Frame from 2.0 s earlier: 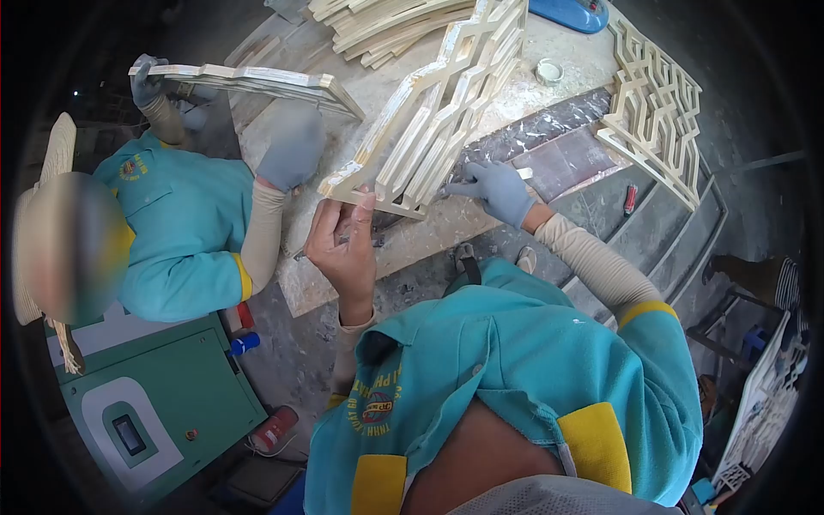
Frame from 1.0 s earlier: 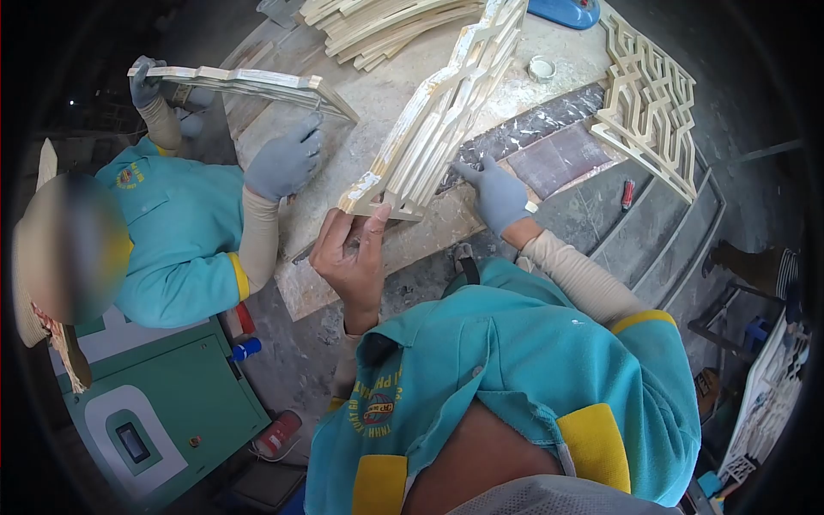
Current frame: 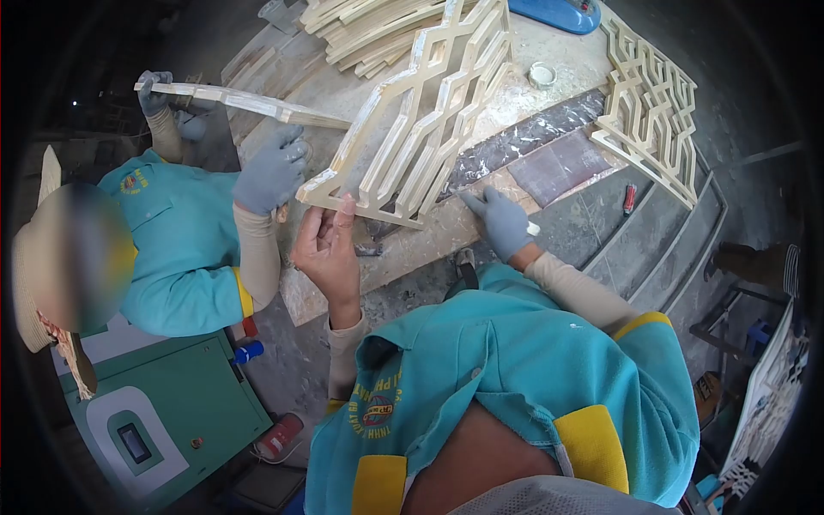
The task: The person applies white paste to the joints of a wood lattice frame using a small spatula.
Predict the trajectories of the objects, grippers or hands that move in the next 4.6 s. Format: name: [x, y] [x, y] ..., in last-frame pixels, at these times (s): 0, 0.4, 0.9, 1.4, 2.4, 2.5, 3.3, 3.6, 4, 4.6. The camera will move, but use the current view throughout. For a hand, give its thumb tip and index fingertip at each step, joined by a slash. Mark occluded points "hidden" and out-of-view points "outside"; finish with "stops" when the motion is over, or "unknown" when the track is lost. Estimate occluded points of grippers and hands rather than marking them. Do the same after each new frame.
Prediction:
curved wood lattice frame: [422, 116] [429, 122] [437, 123] [436, 122] [443, 104] [438, 111] [425, 127] stops
small spatula: [492, 210] [475, 202] [478, 217] [476, 222] [557, 82] [557, 89] [491, 188] [477, 224] [477, 224] [492, 196]
left hand: [346, 201]/[337, 191] [362, 211]/[348, 194] [377, 217]/[365, 206] [371, 219]/[359, 204] [377, 218]/[366, 201] [375, 217]/[365, 200] [375, 216]/[361, 198] [376, 214]/[363, 196] [381, 221]/[369, 202] [384, 221]/[373, 202]
right hand: [485, 212]/[463, 191] [474, 201]/[465, 190] [471, 224]/[447, 200] [475, 219]/[453, 208] [555, 82]/[559, 82] [552, 93]/[554, 94] [488, 194]/[453, 189] [469, 230]/[438, 220] [467, 231]/[438, 217] [479, 201]/[457, 176]

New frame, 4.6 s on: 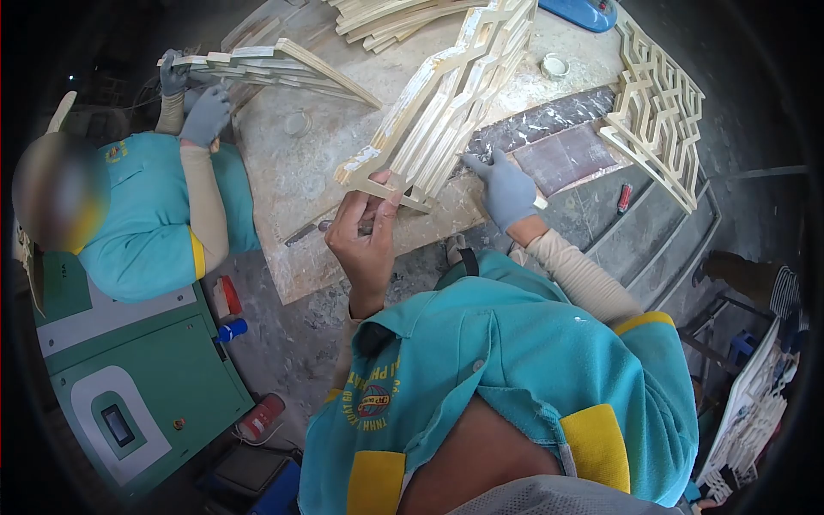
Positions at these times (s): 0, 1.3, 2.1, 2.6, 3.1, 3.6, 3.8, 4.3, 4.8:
curved wood lattice frame: [447, 100] [464, 67] [544, 46] [553, 47] [545, 50] [485, 83] [456, 108] [442, 105] [437, 99]
small spatula: [500, 179] [533, 172] [549, 158] [550, 164] [553, 157] [520, 186] [504, 204] [469, 218] [467, 217]
left hand: [393, 194]/[382, 173] [416, 130]/[373, 83] [493, 92]/[455, 16] [499, 95]/[470, 15] [490, 95]/[460, 15] [417, 168]/[378, 122] [396, 201]/[368, 174] [385, 196]/[363, 179] [382, 180]/[363, 162]
right hand: [486, 183]/[466, 156] [532, 179]/[504, 149] [540, 159]/[517, 128] [542, 161]/[514, 133] [543, 156]/[512, 125] [508, 190]/[489, 167] [499, 204]/[480, 186] [450, 222]/[435, 204] [451, 221]/[432, 200]

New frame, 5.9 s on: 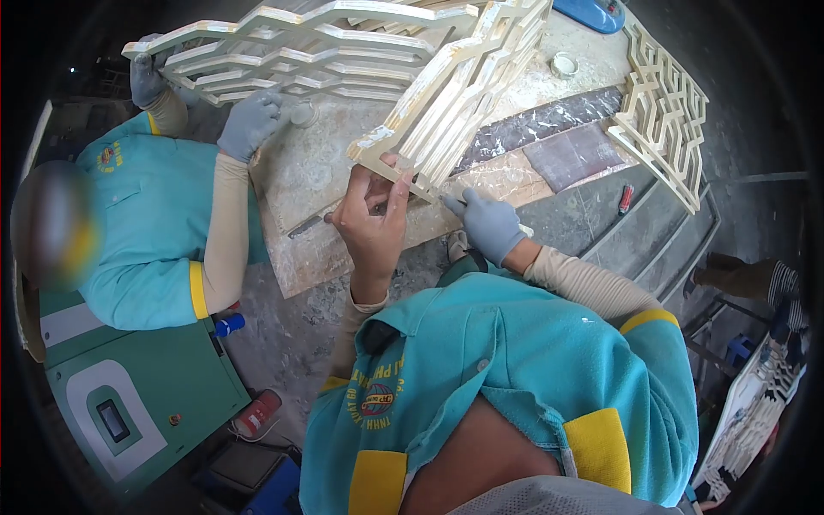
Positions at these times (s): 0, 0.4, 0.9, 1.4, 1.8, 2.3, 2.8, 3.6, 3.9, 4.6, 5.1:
curved wood lattice frame: [457, 93] [465, 86] [459, 109] [459, 94] [461, 89] [476, 99] [471, 119] [443, 143] [437, 140] [428, 139] [434, 128]
small spatula: [483, 211] [489, 215] [588, 89] [579, 76] [572, 67] [584, 128] [567, 177] [508, 183] [508, 173] [505, 171] [503, 178]
left hand: [407, 175]/[390, 159] [407, 175]/[393, 158] [351, 225]/[336, 214] [338, 211]/[329, 200] [339, 211]/[330, 198] [354, 224]/[330, 202] [353, 251]/[332, 233] [352, 244]/[338, 224] [349, 241]/[337, 219] [344, 236]/[333, 217] [339, 232]/[329, 214]
right hand: [466, 218]/[452, 199] [493, 220]/[472, 208] [591, 92]/[589, 87] [577, 64]/[580, 61] [574, 73]/[577, 75] [585, 138]/[578, 125] [556, 180]/[540, 156] [503, 187]/[481, 157] [501, 176]/[480, 144] [494, 173]/[472, 140] [488, 176]/[466, 150]

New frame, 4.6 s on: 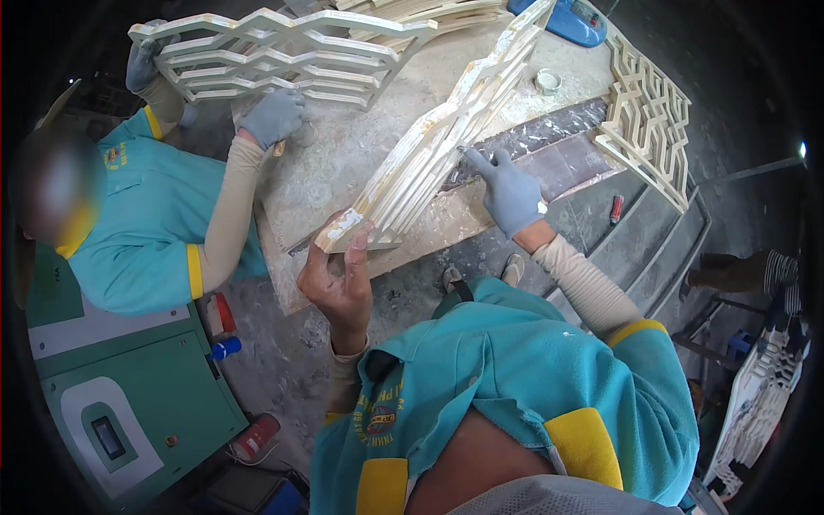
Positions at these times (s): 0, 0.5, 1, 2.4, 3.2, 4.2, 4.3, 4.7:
curved wood lattice frame: [435, 144] [440, 134] [451, 132] [457, 128] [461, 129] [471, 128] stops
small spatula: [502, 179] [501, 186] [512, 168] [521, 161] [518, 162] [521, 147] [518, 150] [522, 155]
left hand: [356, 235]/[345, 218] [352, 232]/[342, 215] [350, 226]/[346, 215] [347, 231]/[340, 219] [367, 240]/[354, 220] [389, 244]/[371, 222] [390, 243]/[371, 222] [386, 250]/[372, 228]
right hand: [492, 182]/[470, 150] [487, 184]/[465, 161] [503, 170]/[484, 148] [505, 162]/[499, 143] [507, 167]/[505, 139] [513, 153]/[496, 136] [512, 158]/[495, 142] [511, 160]/[489, 140]

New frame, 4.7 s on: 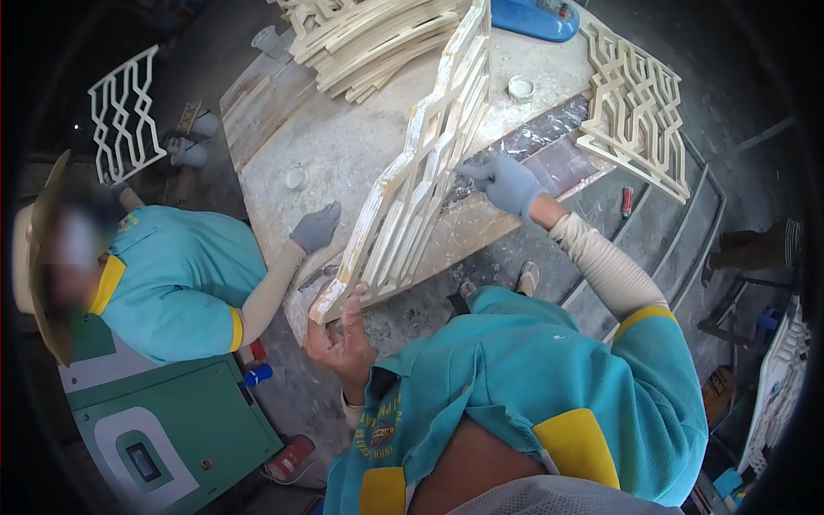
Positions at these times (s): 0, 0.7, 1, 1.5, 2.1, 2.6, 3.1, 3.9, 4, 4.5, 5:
small spatula: [492, 178] [503, 187] [504, 184] [504, 185] [484, 180] [491, 176] [484, 195] [481, 191] [481, 199] [486, 223] [481, 203]
left hand: [349, 297]/[335, 280] [352, 303]/[338, 285] [353, 303]/[340, 285] [349, 303]/[336, 287] [350, 300]/[339, 284] [351, 300]/[337, 284] [322, 285]/[320, 274] [328, 291]/[322, 278] stops
right hand: [482, 184]/[457, 169] [491, 184]/[456, 162] [486, 181]/[454, 158] [481, 183]/[460, 169] [481, 187]/[453, 173] [487, 184]/[453, 174] [478, 202]/[455, 184] [477, 196]/[454, 186] [477, 198]/[454, 189] [467, 201]/[461, 213] [480, 210]/[453, 196]

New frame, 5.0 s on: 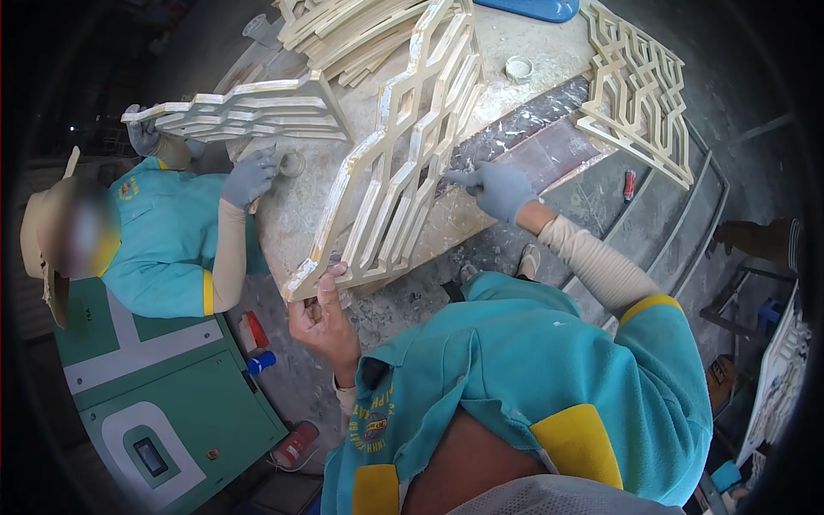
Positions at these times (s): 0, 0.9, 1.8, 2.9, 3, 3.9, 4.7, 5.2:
curved wood lattice frame: [402, 158] [403, 150] [433, 100] [464, 52] [469, 52] [446, 88] [410, 137] [391, 160]
small spatula: [479, 184] [480, 177] [531, 64] [530, 140] [526, 138] [526, 157] [540, 45] [393, 19]
left hand: [324, 277]/[319, 264] [323, 273]/[316, 260] [309, 191]/[296, 166] outside outside [302, 67]/[301, 56] [299, 264]/[291, 247] [275, 292]/[267, 283]
right hand: [478, 191]/[450, 177] [483, 181]/[458, 177] [537, 66]/[537, 64] [516, 141]/[489, 118] [509, 140]/[486, 117] [510, 158]/[486, 137] [541, 62]/[531, 45] [392, 18]/[389, 16]

